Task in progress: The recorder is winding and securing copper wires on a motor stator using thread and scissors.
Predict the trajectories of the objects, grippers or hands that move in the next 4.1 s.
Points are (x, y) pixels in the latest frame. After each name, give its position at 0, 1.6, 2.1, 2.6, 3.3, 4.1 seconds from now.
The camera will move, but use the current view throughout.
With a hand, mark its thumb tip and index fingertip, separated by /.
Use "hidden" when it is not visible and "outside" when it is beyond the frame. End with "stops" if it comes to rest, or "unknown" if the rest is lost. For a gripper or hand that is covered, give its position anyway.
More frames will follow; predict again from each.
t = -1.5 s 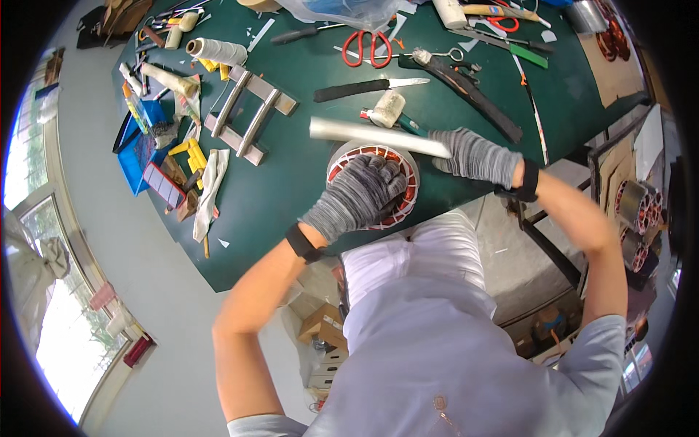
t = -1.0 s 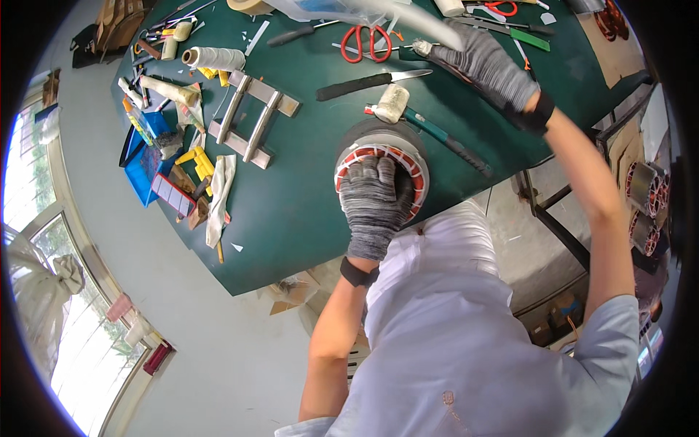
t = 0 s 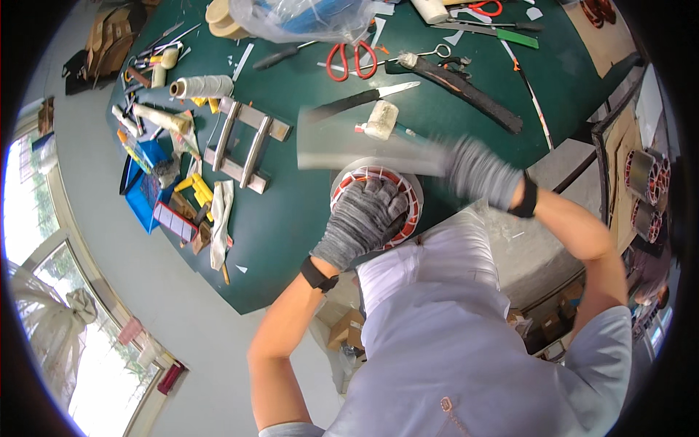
motor stator with copper windings: (377, 201) (374, 197) (372, 196) (377, 205) (375, 196) (365, 181)
long white stick: (377, 160) (384, 152) (350, 80) (314, 195) (395, 182) (395, 182)
white mallet with teal handle: (399, 129) (399, 129) (399, 129) (399, 129) (402, 121) (431, 184)
left hand: (396, 223)/(398, 200) (402, 217)/(394, 193) (393, 218)/(389, 198) (377, 225)/(381, 212) (386, 228)/(359, 216) (419, 186)/(391, 184)
right hand: (446, 144)/(444, 125) (448, 170)/(451, 148) (436, 87)/(428, 75) (397, 126)/(388, 119) (406, 127)/(406, 87) (433, 170)/(441, 120)

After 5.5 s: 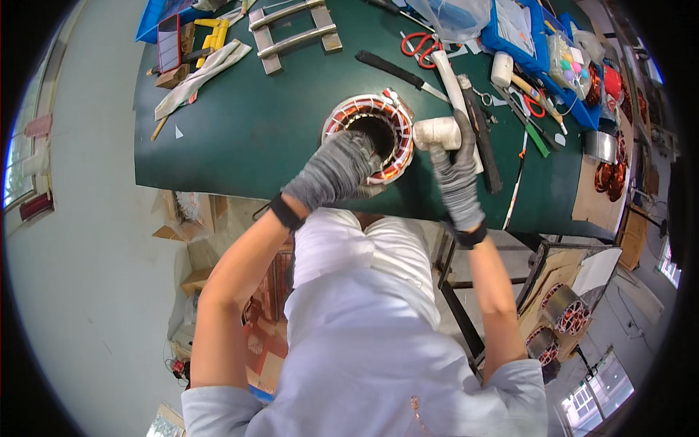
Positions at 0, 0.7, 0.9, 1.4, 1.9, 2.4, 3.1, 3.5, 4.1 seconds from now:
white mallet with teal handle: (446, 140) (438, 124) (449, 145) (444, 144) (436, 137) (432, 151) (444, 121) (486, 123) (447, 114)
left hand: (375, 188)/(374, 160) (382, 182)/(385, 157) (372, 188)/(379, 158) (392, 179)/(386, 152) (377, 191)/(375, 164) (410, 178)/(387, 166) (382, 185)/(377, 162) (395, 180)/(387, 158) (367, 182)/(379, 158)
right hand: (431, 149)/(461, 118) (432, 149)/(468, 113) (429, 149)/(459, 118) (428, 173)/(454, 136) (431, 150)/(453, 125) (424, 186)/(436, 142) (437, 133)/(460, 101) (460, 143)/(492, 98) (434, 122)/(449, 97)

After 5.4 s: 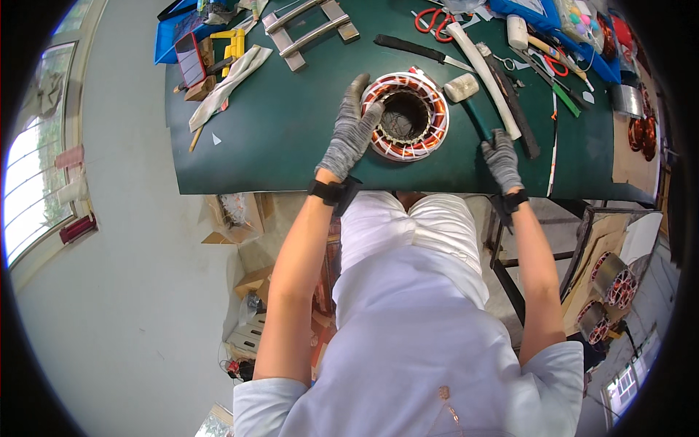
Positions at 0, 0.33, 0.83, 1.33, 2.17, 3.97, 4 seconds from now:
white mallet with teal handle: (474, 113) (517, 97) (512, 49) (441, 133) (454, 146) (437, 82) (437, 82)
large red-handled scissors: (436, 22) (436, 22) (436, 22) (436, 22) (436, 22) (469, 34) (471, 46)
left hand: (379, 105)/(363, 80) (359, 109)/(365, 94) (376, 114)/(385, 106) (380, 104)/(394, 95) (381, 117)/(392, 109) (307, 128)/(290, 117) (307, 127)/(291, 115)
right hand: (484, 144)/(493, 131) (532, 146)/(528, 131) (530, 120)/(525, 97) (488, 184)/(485, 161) (486, 186)/(491, 163) (468, 51)/(453, 31) (487, 67)/(466, 39)

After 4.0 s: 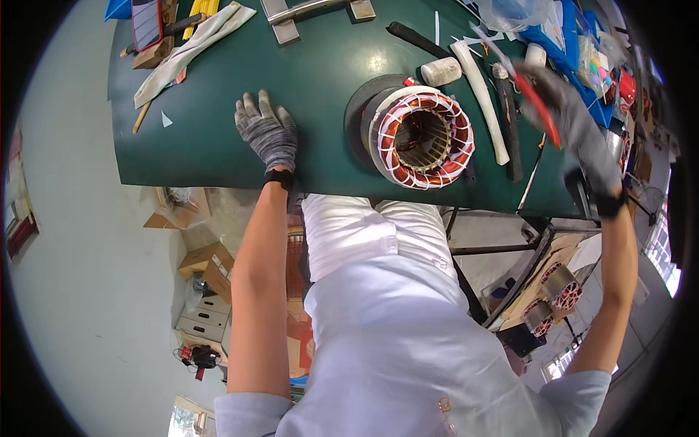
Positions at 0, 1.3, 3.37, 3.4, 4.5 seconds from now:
large red-handled scissors: (526, 90) (478, 191) (443, 169) (442, 170) (483, 144)
left hand: (281, 107)/(263, 91) (407, 133)/(402, 96) (377, 138)/(385, 113) (393, 139)/(401, 117) (361, 158)/(365, 131)
right hand: (523, 108)/(512, 70) (497, 186)/(456, 164) (432, 175)/(443, 153) (432, 174)/(442, 153) (416, 155)/(426, 133)

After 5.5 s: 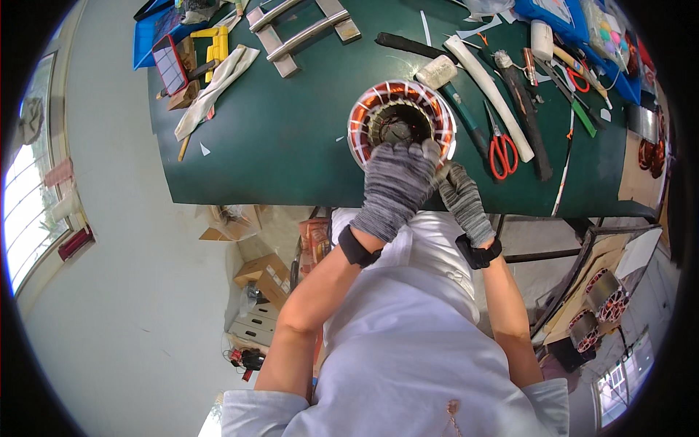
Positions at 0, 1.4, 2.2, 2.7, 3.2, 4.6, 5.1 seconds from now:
motor stator with copper windings: (401, 129) (406, 147) (408, 149) (408, 149) (407, 145) stops
left hand: (442, 169)/(426, 145) (390, 188)/(392, 180) (394, 157)/(402, 146) (390, 136)/(380, 94) (285, 117)/(312, 135) (376, 159)/(352, 128) (422, 192)/(419, 167)
right hand: (442, 179)/(442, 170) (405, 181)/(409, 172) (473, 193)/(472, 187) (417, 123)/(416, 79) (397, 158)/(400, 158) (466, 156)/(463, 151) (464, 145)/(463, 135)

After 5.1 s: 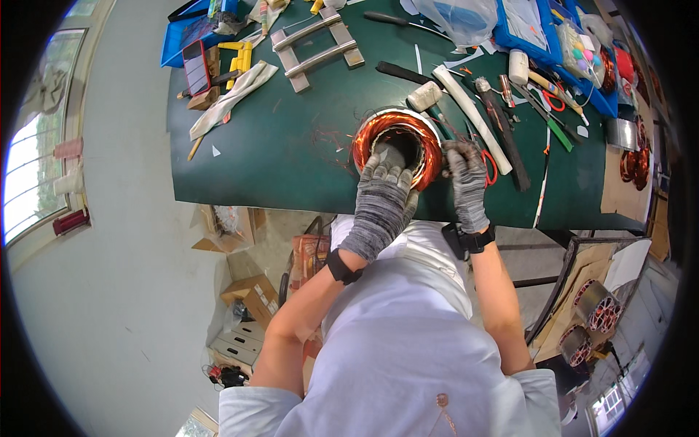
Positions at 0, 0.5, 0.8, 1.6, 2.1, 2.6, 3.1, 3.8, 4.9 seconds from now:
motor stator with copper windings: (398, 150) (399, 152) (399, 152) (399, 152) (399, 152) (399, 152) (399, 152) (399, 152) (346, 166)
left hand: (410, 195)/(407, 173) (369, 132)/(356, 104) (386, 162)/(392, 138) (112, 294)/(110, 287) (233, 286)/(229, 281) (295, 270)/(288, 270) (292, 257)/(283, 249) (285, 248)/(291, 236) (365, 185)/(347, 182)
right hand: (446, 155)/(446, 148) (454, 124)/(464, 110) (526, 135)/(515, 151) (482, 293)/(478, 286) (421, 282)/(429, 283) (417, 276)/(425, 280) (422, 266)/(427, 261) (442, 252)/(449, 239) (460, 108)/(460, 92)

